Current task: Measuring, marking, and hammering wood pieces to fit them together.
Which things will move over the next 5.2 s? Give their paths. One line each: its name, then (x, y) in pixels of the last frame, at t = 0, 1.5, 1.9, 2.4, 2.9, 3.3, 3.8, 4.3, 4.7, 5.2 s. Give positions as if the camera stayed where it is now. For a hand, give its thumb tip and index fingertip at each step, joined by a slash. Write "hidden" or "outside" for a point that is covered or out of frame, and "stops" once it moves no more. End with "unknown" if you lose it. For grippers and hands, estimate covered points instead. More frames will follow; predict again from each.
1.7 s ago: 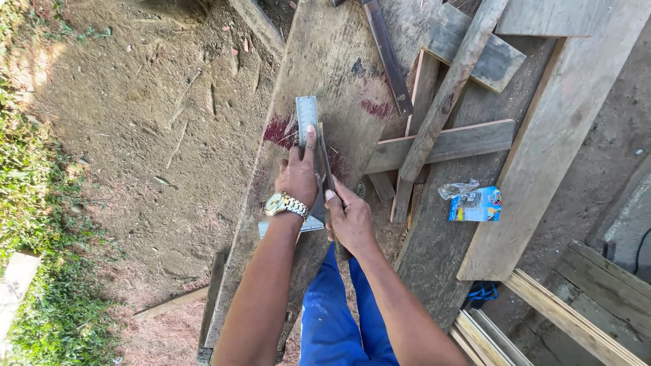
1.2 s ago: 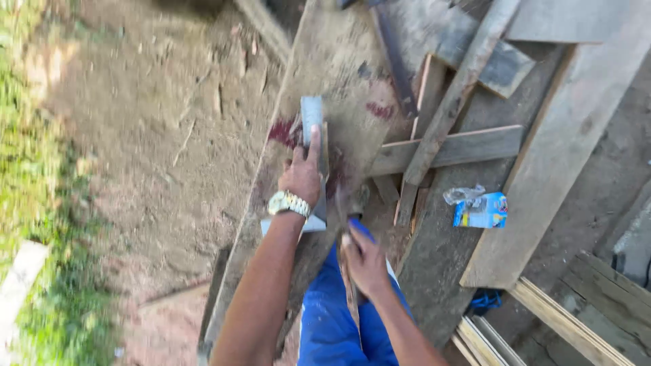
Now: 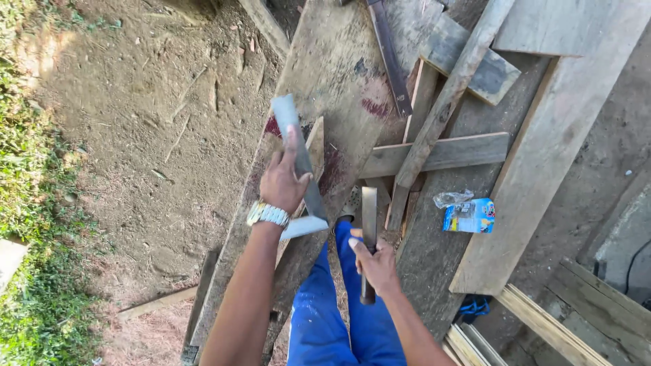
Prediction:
metal try square: (302, 168) (425, 169) (471, 102) outside outside outside stops
wood-handled chisel: (368, 244) (431, 228) (475, 158) outside outside (501, 98) (412, 132) (366, 108) (370, 37) (396, 74)
claw hammer: (387, 51) (387, 51) (387, 51) (387, 51) (387, 51) (387, 51) (387, 51) (387, 51) (381, 40) (480, 99)
pointed wood piece: (315, 163) (294, 187) (310, 173) (331, 101) (333, 104) (333, 103) (332, 100) (318, 139) stops
left hand: (308, 177)/(288, 127) (305, 205)/(278, 178) (318, 198)/(294, 162) (342, 123)/(314, 96) (345, 121)/(316, 93) (346, 124)/(317, 98) (342, 126)/(312, 96) (385, 125)/(397, 99) (399, 61)/(394, 51) (423, 101)/(396, 90)
right hand: (353, 243)/(352, 233) (418, 222)/(424, 216) (462, 151)/(469, 148) outside outside (491, 105)/(496, 84) (419, 124)/(422, 113) (401, 83)/(402, 86) (387, 94)/(402, 76) (434, 144)/(442, 151)

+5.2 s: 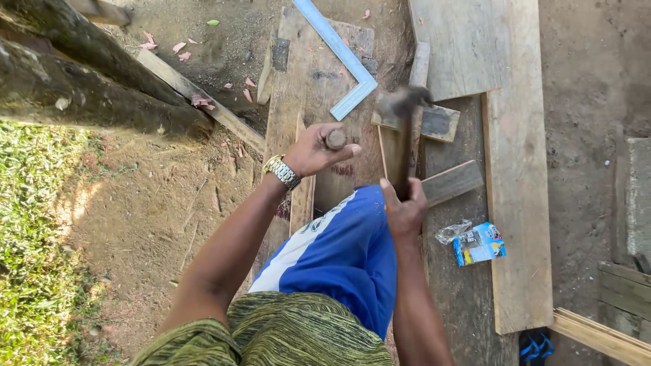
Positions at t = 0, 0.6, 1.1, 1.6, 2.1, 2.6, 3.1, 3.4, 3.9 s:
wood-handled chisel: (334, 140) (336, 147) (334, 145) (331, 143) (334, 146) (327, 151) (318, 150) stops
claw hammer: (405, 140) (416, 243) (416, 243) (412, 241) (412, 239) (404, 209) (369, 195) (351, 191) (362, 192)
left hand: (358, 152)/(338, 151) (360, 161)/(341, 158) (357, 158)/(340, 156) (355, 156)/(340, 156) (356, 159)/(337, 158) (350, 162)/(337, 159) (338, 169)/(334, 158) (336, 164)/(336, 152) (335, 158)/(334, 154)
right hand: (384, 181)/(394, 184) (392, 246)/(397, 254) (392, 247)/(399, 253) (388, 246)/(394, 252) (386, 246)/(393, 253) (379, 234)/(391, 232) (359, 223)/(377, 216) (356, 224)/(369, 216) (364, 215)/(380, 203)

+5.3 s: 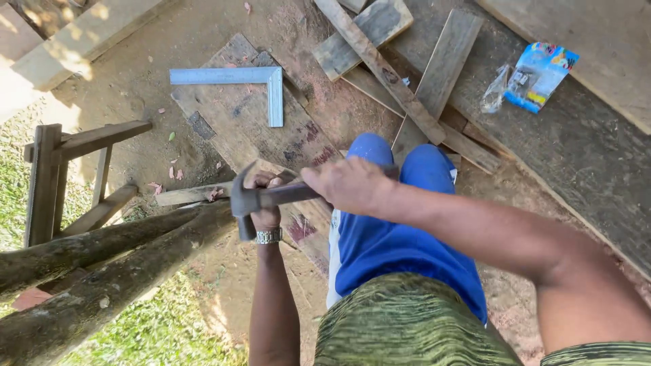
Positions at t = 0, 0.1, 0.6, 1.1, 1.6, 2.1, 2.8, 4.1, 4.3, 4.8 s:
wood-handled chisel: (273, 183) (272, 181) (276, 183) (263, 179) (269, 174) (276, 165) (276, 166) (287, 175) (259, 156) (267, 173)
claw hammer: (295, 191) (292, 192) (295, 191) (325, 183) (299, 206) (284, 308) (310, 245) (336, 184) (351, 193) (356, 191)
left hand: (277, 180)/(272, 185) (278, 179)/(272, 183) (276, 181)/(272, 185) (283, 173)/(279, 177) (285, 172)/(279, 177) (291, 168)/(285, 169) (289, 171)/(285, 167) (302, 177)/(291, 178) (283, 157)/(283, 153) (291, 171)/(278, 181)
right hand: (309, 192)/(307, 187) (324, 184)/(320, 178) (332, 185)/(322, 176) (337, 221)/(334, 196) (294, 234)/(288, 203) (276, 286)/(266, 296) (286, 233)/(291, 237) (313, 212)/(319, 204) (325, 224)/(327, 216) (348, 227)/(351, 212)

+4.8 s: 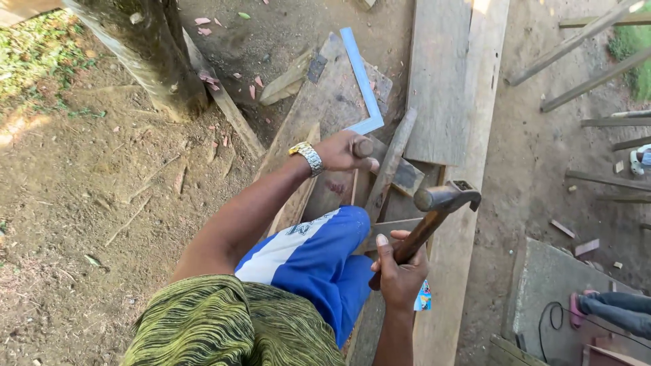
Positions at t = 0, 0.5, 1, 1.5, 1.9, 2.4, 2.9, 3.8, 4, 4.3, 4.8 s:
claw hammer: (422, 232) (416, 232) (414, 229) (443, 217) (425, 221) (413, 200) (526, 239) (582, 282) (374, 196) (532, 227) (384, 192)
left hand: (375, 169)/(354, 160) (367, 172)/(353, 164) (365, 168)/(357, 161) (363, 170)/(354, 161) (361, 166)/(351, 159) (360, 165)/(351, 160) (357, 162)/(345, 156) (355, 165)/(345, 158) (361, 176)/(360, 169) (358, 165)/(348, 157) (359, 176)/(353, 168)
right hand: (382, 240)/(393, 235) (378, 241)/(387, 241) (376, 238)/(386, 239) (396, 220)/(407, 220) (385, 226)/(396, 226) (377, 211)/(388, 210) (457, 231)/(473, 231) outside/(626, 293) (365, 231)/(374, 223) (471, 220)/(485, 219) (368, 230)/(382, 229)

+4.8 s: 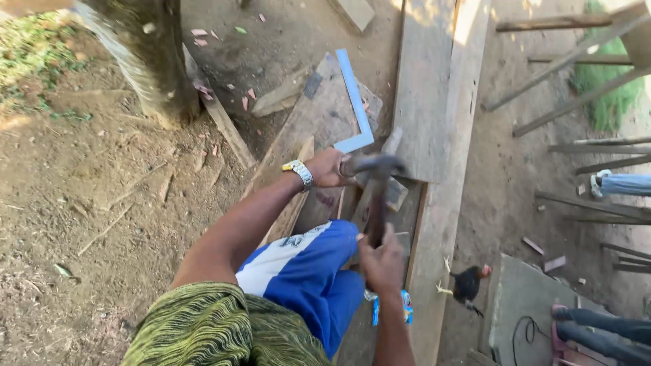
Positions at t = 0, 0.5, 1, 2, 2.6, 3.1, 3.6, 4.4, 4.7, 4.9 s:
wood-handled chisel: (346, 167) (353, 130) (357, 157) (342, 162) (337, 166) (338, 167) (338, 168) (340, 172) (344, 174) (338, 175)
claw hammer: (378, 201) (522, 272) (421, 253) (426, 241) (393, 214) (561, 286) (376, 206) (420, 244) (428, 253) (432, 253)
left hand: (353, 186)/(347, 178) (362, 150)/(358, 145) (370, 175)/(353, 168) (355, 177)/(339, 172) (347, 181)/(335, 175) (345, 181)/(337, 177) (347, 186)/(344, 176) (357, 185)/(346, 181) (357, 190)/(345, 184) (351, 191)/(336, 184)
right hand: (363, 238)/(375, 238) (439, 248)/(445, 258) (381, 257)/(390, 264) (386, 247)/(397, 251) (366, 223)/(376, 225) (488, 244)/(504, 247) (356, 241)/(368, 242) (383, 252)/(392, 261) (389, 257)/(398, 266) (392, 257)/(401, 266)

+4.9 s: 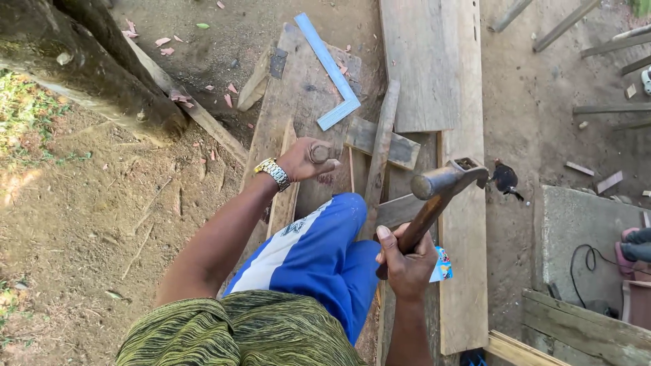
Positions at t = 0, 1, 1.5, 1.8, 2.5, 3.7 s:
wood-handled chisel: (318, 154) (318, 157) (308, 142) (322, 125) (325, 138) (312, 146)
claw hammer: (425, 217) (549, 263) (370, 193) (405, 214) (388, 239) (385, 224)
left hand: (335, 167)/(318, 164) (331, 167)/(319, 164) (326, 150)/(315, 152) (350, 136)/(337, 137) (333, 139)/(325, 141) (326, 148)/(315, 150)
right hand: (382, 229)/(394, 237) (434, 214)/(455, 220) (355, 224)/(365, 224) (380, 234)/(392, 241) (377, 253)/(386, 259) (376, 241)/(388, 243)

